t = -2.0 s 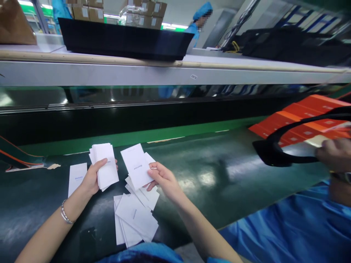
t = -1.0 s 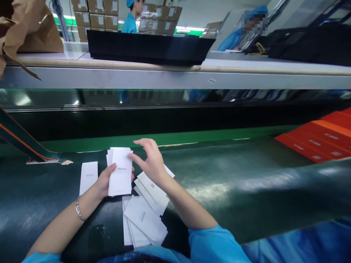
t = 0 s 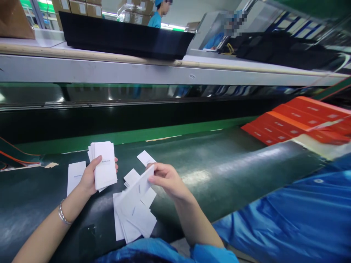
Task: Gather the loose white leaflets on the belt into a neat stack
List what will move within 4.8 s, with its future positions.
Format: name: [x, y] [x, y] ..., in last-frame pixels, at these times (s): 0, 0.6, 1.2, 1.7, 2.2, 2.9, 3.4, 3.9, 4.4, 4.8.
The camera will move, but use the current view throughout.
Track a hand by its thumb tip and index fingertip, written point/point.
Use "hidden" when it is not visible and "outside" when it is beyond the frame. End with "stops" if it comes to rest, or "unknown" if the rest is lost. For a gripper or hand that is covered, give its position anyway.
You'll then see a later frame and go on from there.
stack of white leaflets: [104, 165] [107, 172] [104, 164] [104, 166] [104, 165] [110, 176] [111, 174] [105, 167] [107, 167] [108, 175]
white leaflet: [136, 190] [110, 170] hidden hidden hidden hidden hidden hidden hidden hidden
white leaflet: [144, 191] [144, 191] [137, 183] [139, 183] [148, 178] [118, 170] [112, 173] hidden hidden hidden
white leaflet: hidden hidden hidden hidden [144, 191] [144, 191] [144, 191] [140, 189] [147, 167] [117, 175]
left hand: [104, 157]/[113, 158] [100, 162]/[122, 166] [104, 156]/[111, 154] [106, 158]/[110, 154] [104, 157]/[111, 154] [107, 165]/[121, 168] [107, 167]/[121, 166] [105, 160]/[112, 156] [108, 160]/[115, 158] [111, 169]/[120, 168]
right hand: [146, 178]/[147, 176] [112, 154]/[113, 152] [140, 197]/[140, 187] [145, 200]/[143, 184] [156, 186]/[151, 183] [118, 154]/[114, 146] [128, 160]/[130, 144] [153, 211]/[143, 189] [156, 165]/[155, 160] [113, 160]/[111, 151]

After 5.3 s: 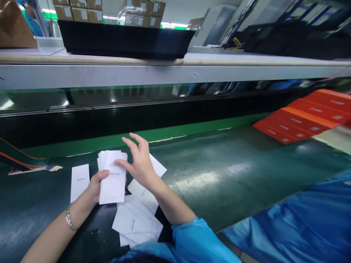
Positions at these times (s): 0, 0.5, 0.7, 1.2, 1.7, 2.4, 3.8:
stack of white leaflets: [112, 176] [96, 161] [98, 164] [100, 164] [108, 169] [101, 163] [122, 168]
white leaflet: [144, 194] [143, 191] [143, 192] [160, 168] [111, 171] hidden hidden
white leaflet: hidden hidden hidden [146, 191] [146, 191] [138, 185] [123, 172]
left hand: [110, 171]/[124, 173] [94, 156]/[100, 148] [97, 157]/[102, 150] [99, 160]/[104, 151] [105, 170]/[114, 163] [95, 157]/[105, 151] [122, 169]/[112, 158]
right hand: [117, 158]/[125, 138] [152, 210]/[154, 186] [150, 207]/[154, 195] [168, 173]/[166, 171] [113, 178]/[113, 160] [145, 197]/[146, 178] [127, 171]/[126, 162]

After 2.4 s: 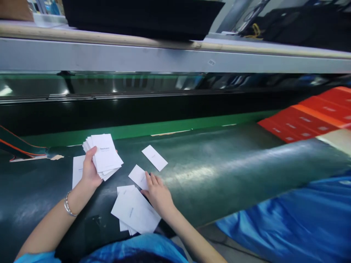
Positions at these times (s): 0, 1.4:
stack of white leaflets: [104, 155] [125, 160]
white leaflet: [140, 178] [126, 164]
left hand: [98, 148]/[108, 143] [124, 161]/[115, 150]
right hand: [146, 189]/[148, 171] [129, 164]/[128, 154]

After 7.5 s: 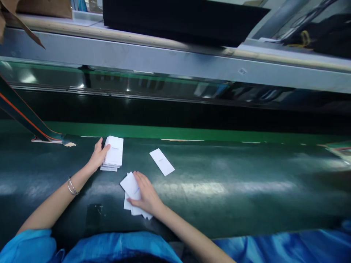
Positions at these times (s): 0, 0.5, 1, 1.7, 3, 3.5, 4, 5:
white leaflet: [133, 188] [139, 176] [142, 179] [133, 181] [120, 162] hidden hidden hidden
white leaflet: hidden hidden hidden [155, 190] [130, 167] [119, 158] [121, 159] hidden
white leaflet: hidden hidden hidden hidden [155, 187] [151, 181] [160, 199] [118, 156]
left hand: [108, 145]/[101, 139] [113, 148]/[113, 133] [125, 164]/[131, 155] [135, 173]/[153, 189] [124, 151]/[138, 158] [119, 151]/[128, 155] [122, 152]/[130, 156] [122, 154]/[126, 152]
right hand: [128, 201]/[133, 174] [140, 186]/[146, 168] [149, 186]/[150, 177] [142, 162]/[144, 151] [135, 153]/[133, 149] [152, 186]/[159, 177] [167, 187]/[163, 181] [145, 195]/[151, 179]

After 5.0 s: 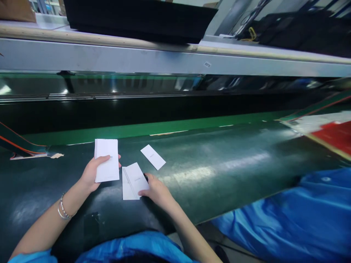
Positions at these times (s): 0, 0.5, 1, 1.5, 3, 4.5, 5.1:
white leaflet: [137, 178] [155, 170] [122, 170] [109, 162] hidden hidden hidden
white leaflet: hidden [138, 177] [138, 177] [138, 177] [108, 164] [100, 158] hidden
white leaflet: [129, 188] [129, 188] [129, 188] [129, 188] [129, 188] [145, 154] [121, 162]
left hand: [112, 157]/[116, 154] [109, 153]/[113, 152] [114, 158]/[124, 160] [108, 155]/[118, 156] [108, 157]/[116, 156] [103, 154]/[107, 150] [112, 163]/[114, 153]
right hand: [141, 194]/[145, 176] [158, 161]/[157, 161] [120, 154]/[121, 152] [134, 166]/[134, 158] [126, 150]/[127, 139] [151, 151]/[148, 151] [123, 177]/[122, 165]

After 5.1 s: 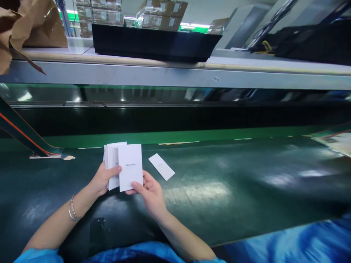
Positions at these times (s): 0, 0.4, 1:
left hand: [123, 167]/[124, 158] [129, 171]/[127, 164] [126, 167]/[124, 161]
right hand: [132, 182]/[131, 171] [129, 183]/[131, 164] [164, 175]/[168, 176]

